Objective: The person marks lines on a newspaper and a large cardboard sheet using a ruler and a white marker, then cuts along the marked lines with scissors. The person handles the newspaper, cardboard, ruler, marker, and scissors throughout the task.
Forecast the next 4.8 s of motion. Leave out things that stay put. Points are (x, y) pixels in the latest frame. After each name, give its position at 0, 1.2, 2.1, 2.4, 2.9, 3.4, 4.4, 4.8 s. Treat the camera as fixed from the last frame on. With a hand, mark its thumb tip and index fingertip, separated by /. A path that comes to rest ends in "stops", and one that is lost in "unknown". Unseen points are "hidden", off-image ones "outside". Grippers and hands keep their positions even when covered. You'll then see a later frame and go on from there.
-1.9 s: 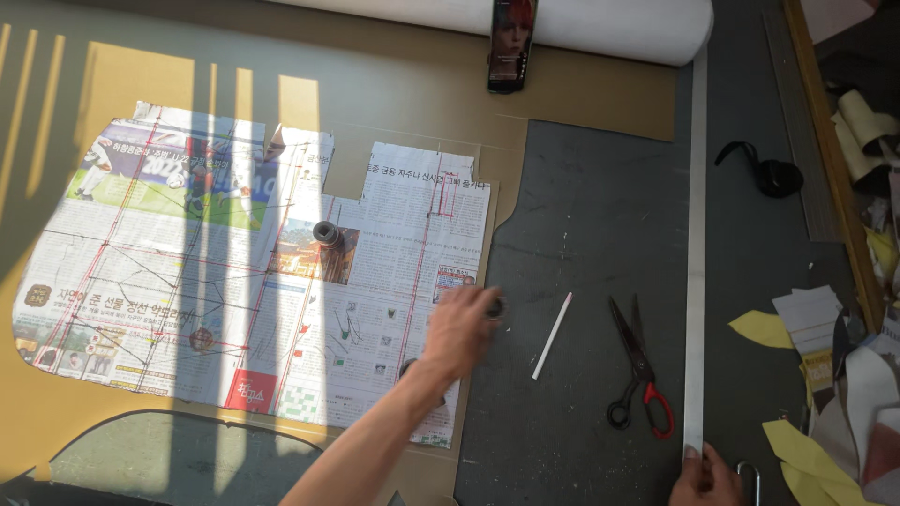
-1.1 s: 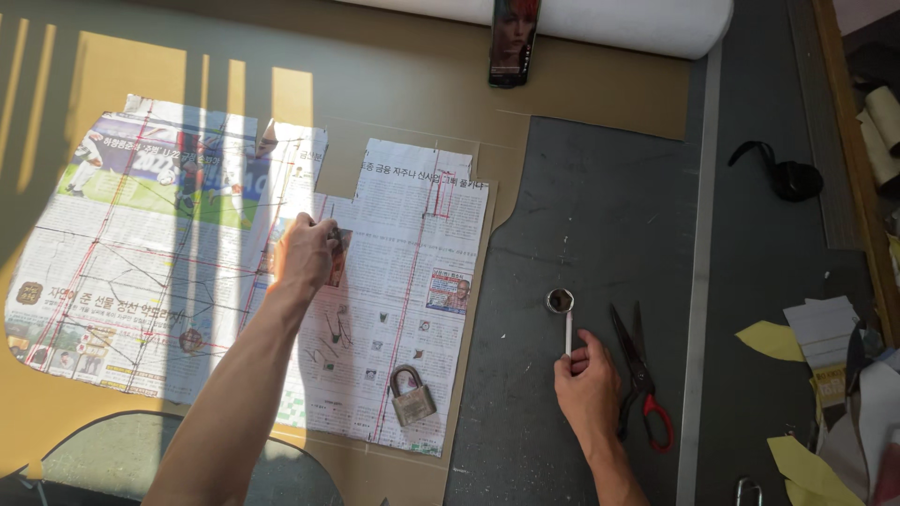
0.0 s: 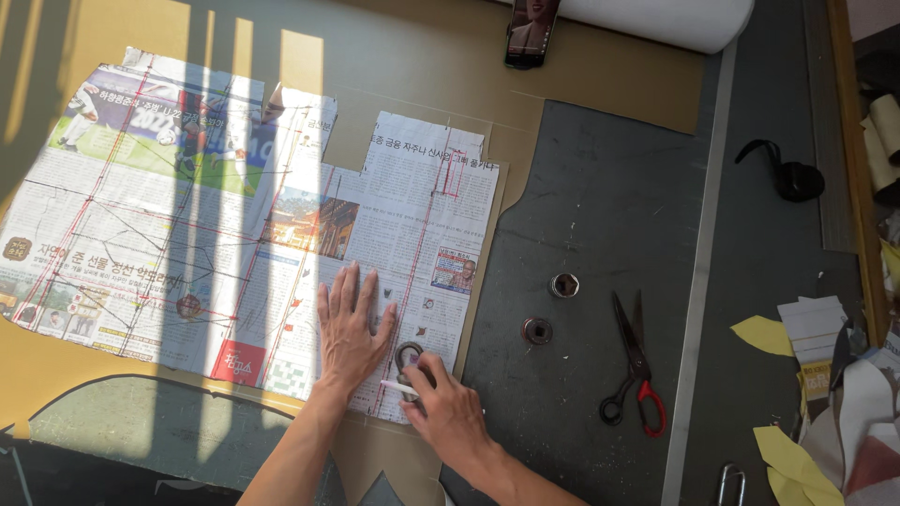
long metal ruler: (699, 278) (699, 278) (699, 278) (699, 278) (747, 236) (736, 221) (350, 225) (331, 240)
white marker pen: (401, 388) (514, 321) (133, 242) (368, 265) (733, 365) (745, 370) (281, 359) (264, 342)
newspaper pattern sheet: (253, 239) (143, 220) (97, 192) (120, 201) (163, 186) stops
brass padlock: (411, 370) (528, 323) (594, 356) stops
tall dull metal cylinder weight: (536, 330) hidden (167, 245) (176, 259) (176, 259) (176, 259) hidden hidden
left hand: (392, 309)/(370, 270) (227, 263)/(199, 231) (163, 237)/(172, 246) (154, 254)/(158, 241) (242, 345)/(231, 319) (277, 347)/(271, 321) (360, 182)/(352, 147) (374, 189)/(365, 148)
right hand: (401, 408)/(409, 373) (516, 320)/(543, 299) (165, 266)/(178, 236) (399, 281)/(408, 276) (725, 370)/(749, 378) (730, 367)/(731, 373) (307, 394)/(333, 374) (287, 381)/(313, 362)

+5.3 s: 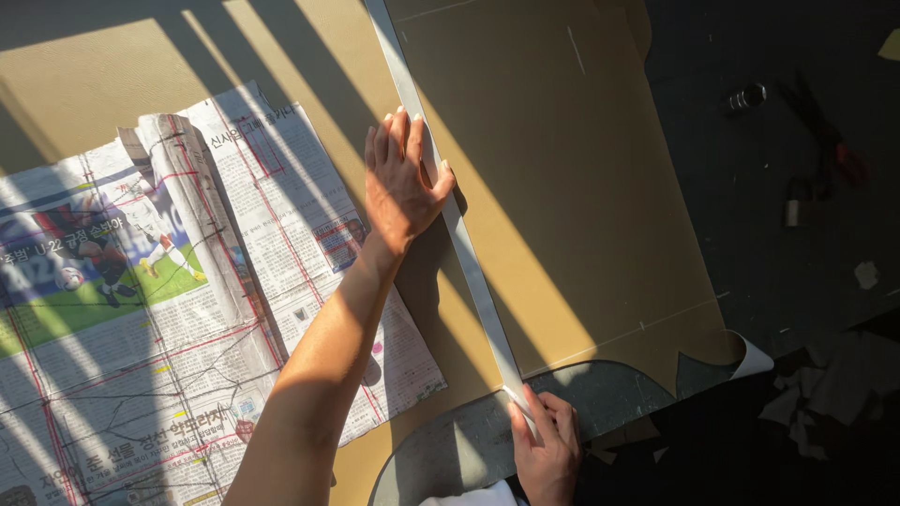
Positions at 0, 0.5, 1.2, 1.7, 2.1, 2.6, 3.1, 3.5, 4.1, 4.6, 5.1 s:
long metal ruler: (450, 211) (458, 216) (460, 221) (474, 252) (471, 228) (469, 220) (471, 223) (458, 223) (453, 196) (437, 169) (435, 133)
white marker pen: (520, 406) (512, 411) (509, 411) (518, 409) (517, 405) (512, 401) (513, 401) (540, 334) (527, 257) (474, 213) (406, 9)
left hand: (444, 167)/(416, 118) (448, 169)/(420, 119) (446, 170)/(416, 122) (443, 158)/(418, 119) (436, 159)/(414, 119) (436, 158)/(414, 119) (430, 160)/(410, 118) (429, 159)/(410, 119) (430, 155)/(410, 114) (428, 156)/(412, 109) (429, 148)/(413, 99)
right hand: (513, 413)/(527, 390) (505, 414)/(520, 391) (502, 416)/(519, 392) (511, 413)/(525, 390) (508, 410)/(522, 386) (507, 407)/(523, 385) (506, 412)/(523, 387) (549, 361)/(551, 331) (533, 263)/(520, 247) (493, 230)/(481, 213) (420, 17)/(419, 28)

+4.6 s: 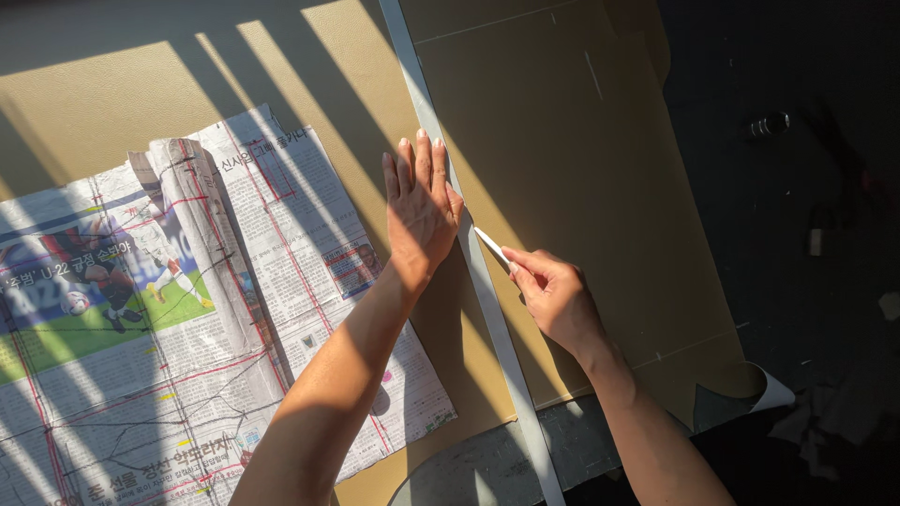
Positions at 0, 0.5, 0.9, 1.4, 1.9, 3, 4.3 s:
long metal ruler: (465, 232) (465, 214) (461, 231) (445, 239) (708, 173) (581, 209) (592, 203)
white marker pen: (496, 250) (429, 38) (547, 427) (555, 485) (755, 448) (669, 448) (665, 433)
left hand: (449, 187)/(434, 140) (451, 180)/(435, 132) (447, 187)/(432, 143) (432, 196)/(418, 152) (452, 209)/(429, 166) (595, 147)/(578, 104) (589, 138)/(581, 92)
right hand: (516, 269)/(504, 250) (444, 47)/(442, 58) (556, 436)/(544, 415) (554, 457)/(550, 445) (719, 416)/(714, 411) (652, 431)/(647, 435) (655, 426)/(655, 416)

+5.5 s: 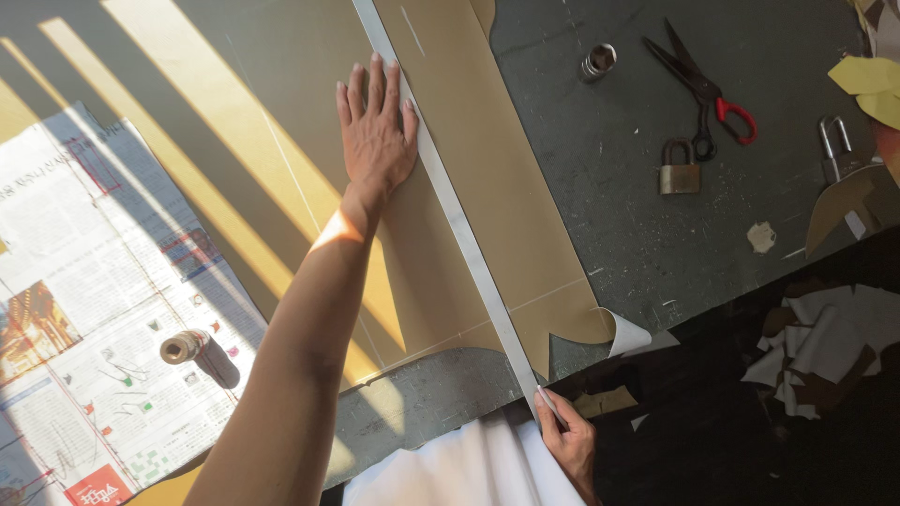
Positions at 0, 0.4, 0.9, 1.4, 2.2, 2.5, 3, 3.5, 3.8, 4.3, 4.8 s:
long metal ruler: (443, 190) (440, 186) (444, 179) (473, 224) (428, 132) (433, 139) (455, 166) (461, 161) stops
white marker pen: (551, 406) (550, 403) (562, 395) (553, 339) outside (492, 226) (571, 401) (592, 392) (588, 392) (587, 395) (576, 387)
left hand: (408, 113)/(393, 69) (404, 101)/(387, 55) (406, 94)/(387, 46) (441, 162)/(402, 63) (435, 155)/(388, 44) (438, 158)/(395, 49) (447, 158)/(406, 51) (453, 146)/(409, 48) stops
right hand: (541, 407)/(542, 396) (538, 396)/(540, 386) (554, 400)/(559, 383) (572, 363)/(557, 332) outside (517, 248)/(505, 231) (564, 389)/(569, 389) (571, 374)/(576, 379) (568, 377)/(571, 381) (569, 379)/(572, 383) (562, 376)/(561, 377)

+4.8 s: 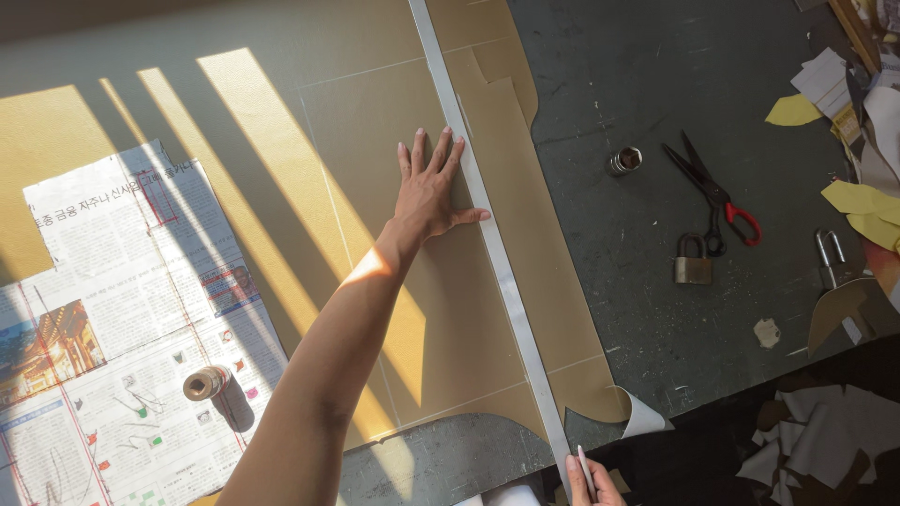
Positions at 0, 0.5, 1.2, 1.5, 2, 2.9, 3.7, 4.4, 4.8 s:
long metal ruler: (491, 236) (491, 236) (489, 238) (484, 234) (491, 231) (441, 255) (498, 263) (518, 250) (481, 258)
white marker pen: (586, 472) (583, 470) (585, 472) (580, 469) (593, 467) (692, 403) (685, 194) (547, 167) (503, 162)
left hand: (489, 227)/(458, 139) (489, 228)/(457, 139) (486, 228)/(456, 139) (485, 226)/(453, 138) (489, 225)/(457, 138) (438, 280)/(441, 228) (449, 284)/(446, 265) (478, 293)/(463, 260) (476, 288)/(462, 252)
right hand: (573, 459)/(572, 459) (572, 455)/(568, 461) (571, 453)/(569, 459) (568, 455)/(565, 462) (579, 445)/(579, 459) (672, 397)/(669, 392) (682, 201)/(680, 193) (527, 162)/(524, 156) (493, 156)/(491, 141)

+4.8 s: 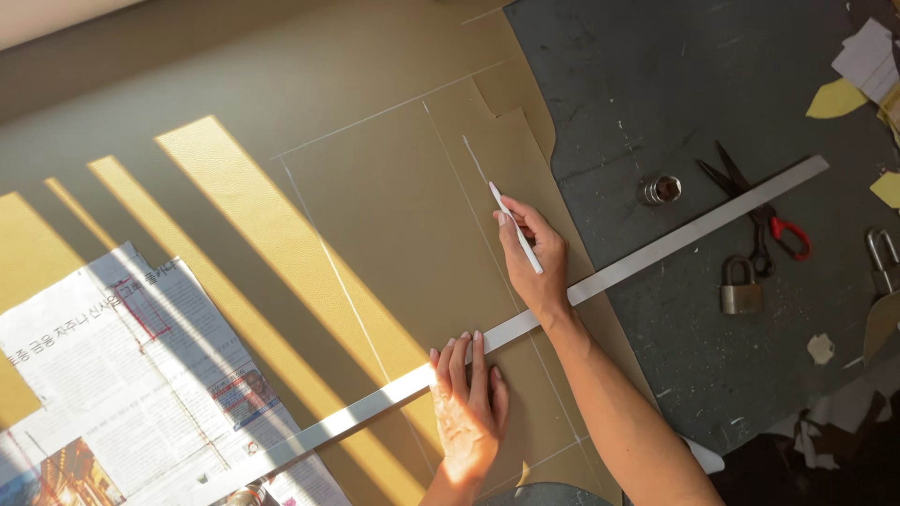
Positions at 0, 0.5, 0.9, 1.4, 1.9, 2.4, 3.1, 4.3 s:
long metal ruler: (495, 339) (497, 335) (498, 337) (497, 338) (504, 334) (508, 334) (505, 330) (513, 325)
white marker pen: (515, 226) (511, 224) (519, 224) (517, 224) (491, 175) (506, 168) (494, 172) (602, 243)
right hand: (504, 220)/(500, 199) (504, 214)/(501, 192) (510, 216)/(507, 196) (509, 214)/(507, 192) (482, 168)/(481, 145) (486, 163)/(486, 142) (483, 163)/(483, 144) (577, 250)/(570, 224)

